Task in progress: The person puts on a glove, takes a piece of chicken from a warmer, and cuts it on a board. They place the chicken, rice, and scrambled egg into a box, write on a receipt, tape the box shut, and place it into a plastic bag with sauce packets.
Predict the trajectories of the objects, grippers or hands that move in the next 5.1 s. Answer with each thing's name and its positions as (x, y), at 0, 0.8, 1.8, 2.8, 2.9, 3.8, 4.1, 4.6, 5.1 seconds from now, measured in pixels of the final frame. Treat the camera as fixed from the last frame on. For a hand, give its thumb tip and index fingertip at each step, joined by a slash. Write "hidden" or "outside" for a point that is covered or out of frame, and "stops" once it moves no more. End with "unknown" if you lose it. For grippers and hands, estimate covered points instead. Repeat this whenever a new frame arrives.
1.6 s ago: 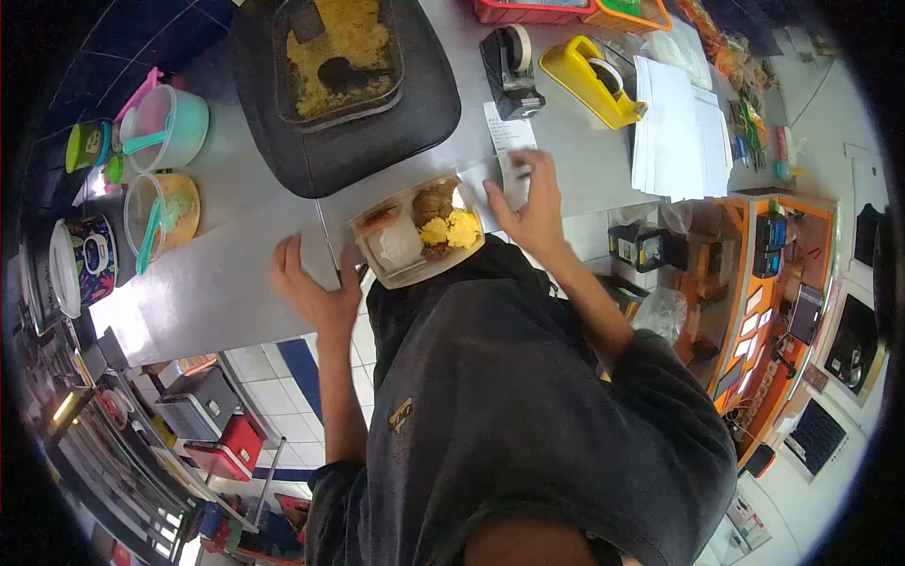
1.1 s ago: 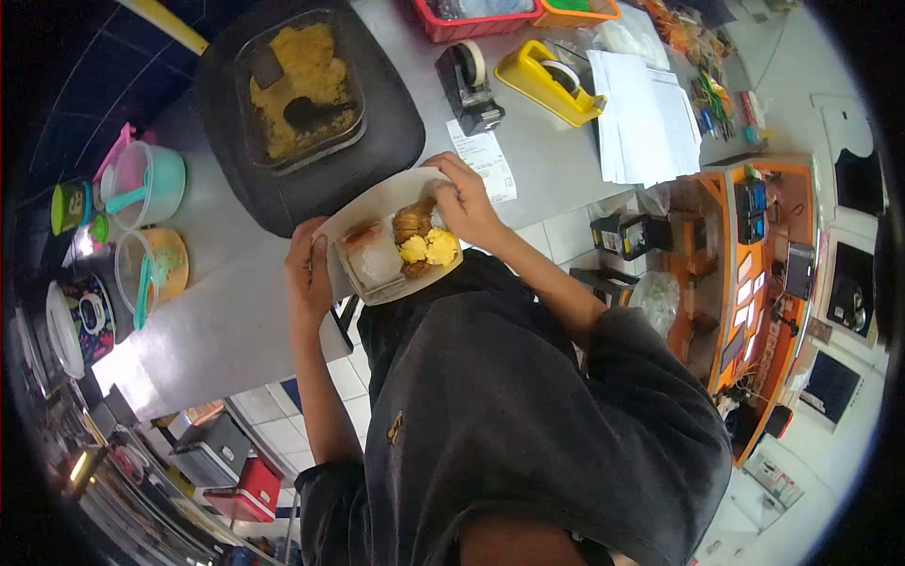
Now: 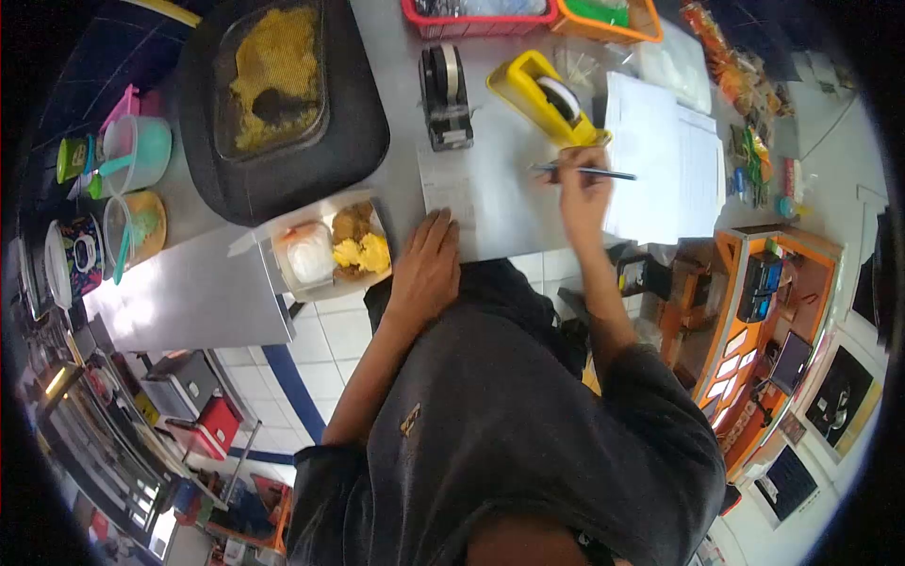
blue pen: (585, 171) (484, 202) (483, 205) (475, 156) stops
right hand: (562, 154)/(573, 153) (460, 198)/(469, 192) (460, 201)/(469, 197) (501, 150)/(514, 137) (439, 169)/(448, 138) (340, 185)/(337, 177) (363, 241)/(363, 216) (377, 226)/(377, 214) (377, 227)/(379, 218)

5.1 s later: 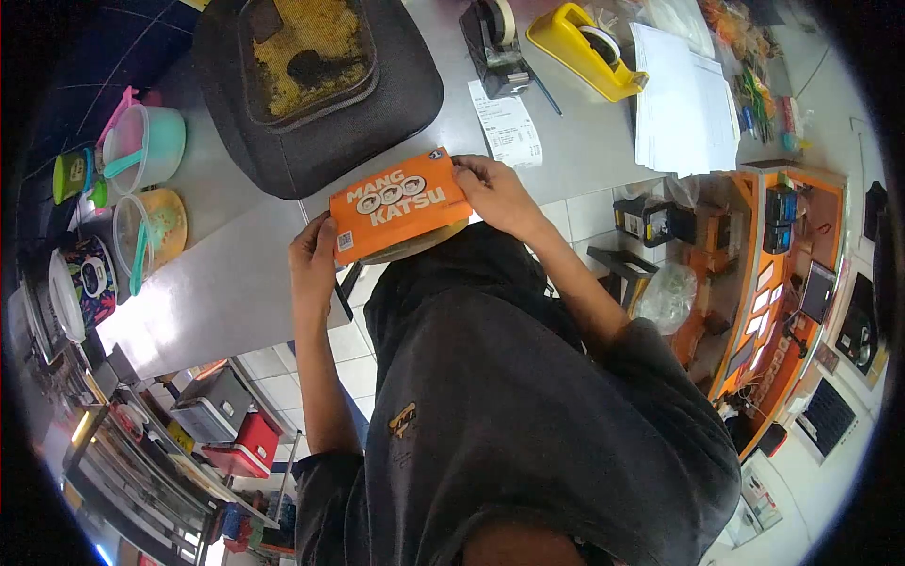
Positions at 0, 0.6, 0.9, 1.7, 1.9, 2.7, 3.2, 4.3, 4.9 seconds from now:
orange takeaway food box: (397, 205) (403, 208) (405, 207) (403, 199) (415, 194) (425, 191) (427, 183) (428, 182) (415, 188)
white paper receipt: (506, 125) (506, 125) (506, 125) (506, 125) (506, 125) (506, 125) (506, 125) (502, 149) (504, 149)
left hand: (330, 216)/(338, 210) (369, 233)/(343, 186) (388, 250)/(389, 181) (384, 245)/(388, 174) (397, 241)/(397, 169) (411, 236)/(428, 189) (434, 227)/(440, 182) (430, 227)/(440, 181) (510, 172)/(504, 133)
right hand: (457, 167)/(450, 163) (464, 214)/(466, 187) (453, 226)/(461, 189) (442, 228)/(474, 185) (434, 227)/(467, 201) (490, 188)/(490, 177) (489, 185)/(492, 175) (527, 152)/(528, 152) (519, 165)/(540, 153)

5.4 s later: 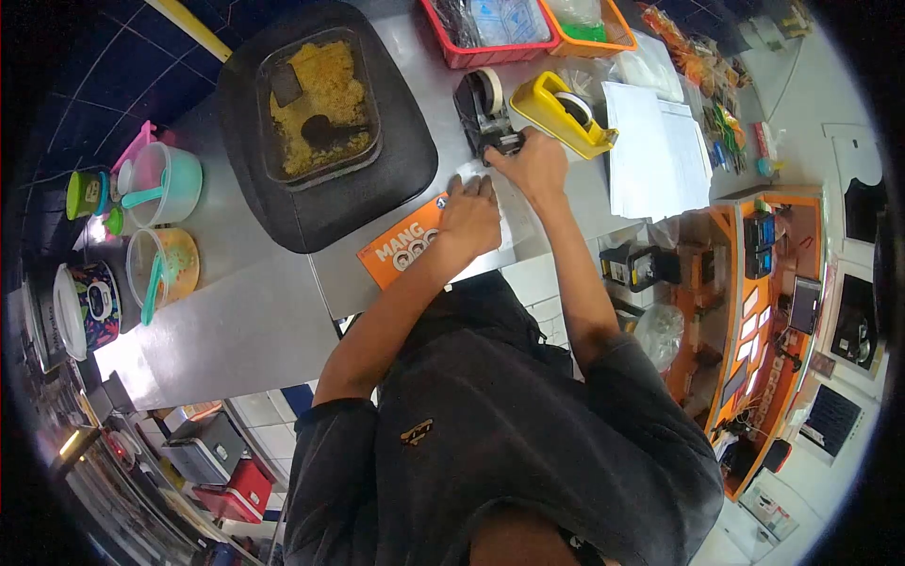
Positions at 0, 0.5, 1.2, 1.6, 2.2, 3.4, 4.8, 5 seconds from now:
orange takeaway food box: (409, 243) (409, 243) (409, 243) (425, 249) (421, 241) (431, 240) (428, 273) (428, 273)
clear plastic carrier bag: hidden hidden hidden hidden hidden hidden (774, 58) (764, 93)
left hand: (494, 215)/(487, 185) (492, 181)/(483, 155) (499, 160)/(495, 145) (470, 246)/(461, 191) (429, 276)/(443, 233) (431, 257)/(424, 216) (644, 130)/(634, 89) (738, 159)/(739, 100)
right hand: (492, 150)/(521, 147) (499, 145)/(518, 141) (519, 166)/(513, 171) (513, 167)/(515, 168) (463, 261)/(458, 261) (458, 268)/(463, 267) (792, 66)/(786, 71) (791, 125)/(786, 131)

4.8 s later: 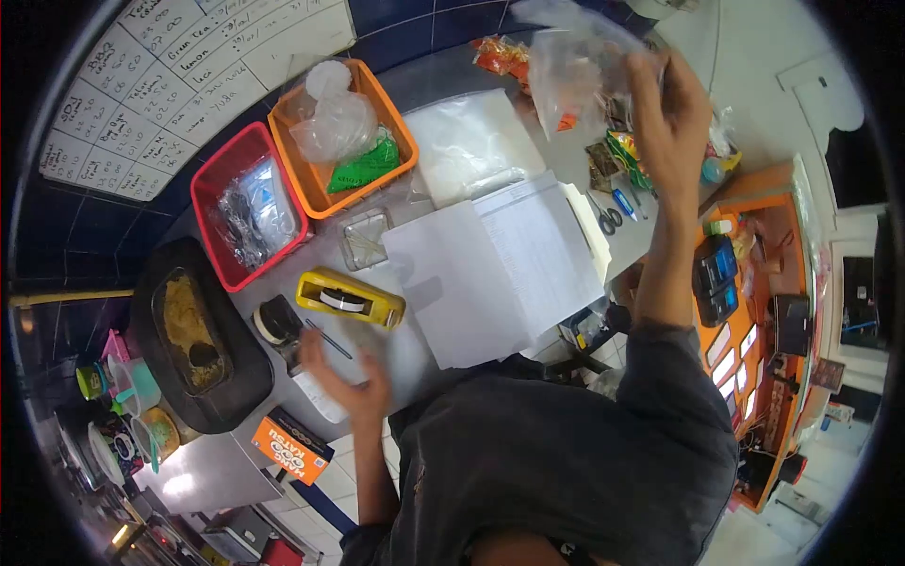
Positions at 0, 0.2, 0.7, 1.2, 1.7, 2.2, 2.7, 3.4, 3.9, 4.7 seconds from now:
orange takeaway food box: (291, 446) (291, 446) (291, 446) (291, 446) (291, 446) (291, 446) (291, 446) (291, 450) (342, 533) (344, 479)
clear plastic carrier bag: (583, 68) (481, 246) (449, 457) (524, 508) (527, 473) (538, 475) (574, 464) (407, 489) (389, 492) (370, 523)
left hand: (361, 347)/(313, 328) (483, 363)/(415, 308) (450, 482)/(453, 471) (548, 495)/(533, 498) (522, 460)/(517, 460) (504, 463)/(501, 466) (447, 475)/(452, 461) (303, 438)/(248, 430) (354, 533)/(326, 494) (320, 471)/(322, 452)
right hand: (634, 57)/(628, 76) (582, 284)/(572, 300) (542, 469)/(518, 467) (539, 507)/(537, 499) (539, 466)/(544, 469) (571, 468)/(591, 461) (636, 476)/(639, 464) (459, 477)/(458, 477) (409, 478)/(413, 474) (423, 561)/(420, 551)

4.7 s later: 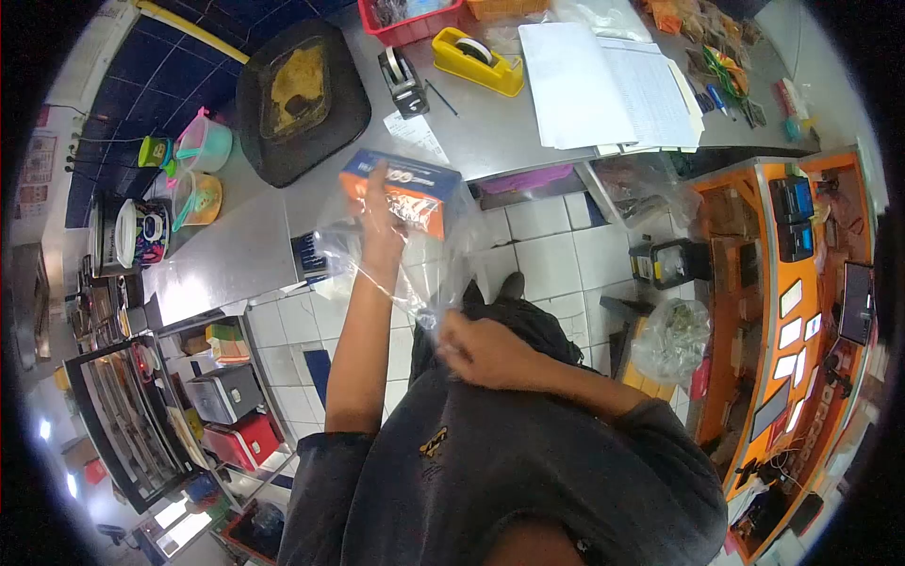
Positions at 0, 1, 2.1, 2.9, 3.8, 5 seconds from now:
orange takeaway food box: (402, 192) (491, 125) (496, 114) stops
clear plastic carrier bag: (403, 255) (515, 107) (499, 72) stops
left hand: (384, 157)/(394, 156) (529, 131)/(540, 95) outside outside outside outside
right hand: (445, 344)/(449, 326) (616, 42)/(615, 45) outside outside outside outside

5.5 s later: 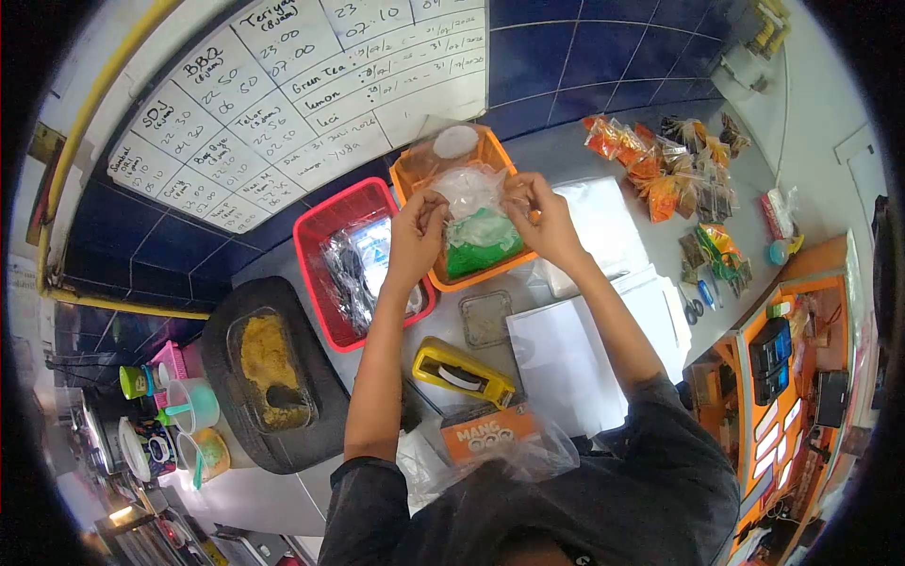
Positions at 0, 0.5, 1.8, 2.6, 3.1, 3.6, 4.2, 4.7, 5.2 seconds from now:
clear plastic carrier bag: (502, 453) (502, 453) (502, 453) (533, 478) (539, 488) (510, 483) (485, 469) (499, 447) (513, 451)
clear disposable plastic glove: (478, 224) (477, 223) (450, 387) (523, 448) (522, 448) hidden hidden hidden hidden
left hand: (444, 205)/(449, 203) (456, 215)/(461, 212) (434, 411)/(432, 398) (568, 451)/(567, 435) (560, 455)/(554, 442) (477, 550)/(451, 535) (509, 533)/(495, 513) (504, 459)/(495, 441) (481, 493)/(463, 469)
right hand: (512, 199)/(509, 191) (506, 205)/(497, 196) (528, 445)/(552, 385) (547, 546)/(547, 533) (573, 549)/(570, 537) (589, 497)/(581, 488) (492, 475)/(486, 442) (511, 468)/(498, 451) (493, 453)/(486, 434)

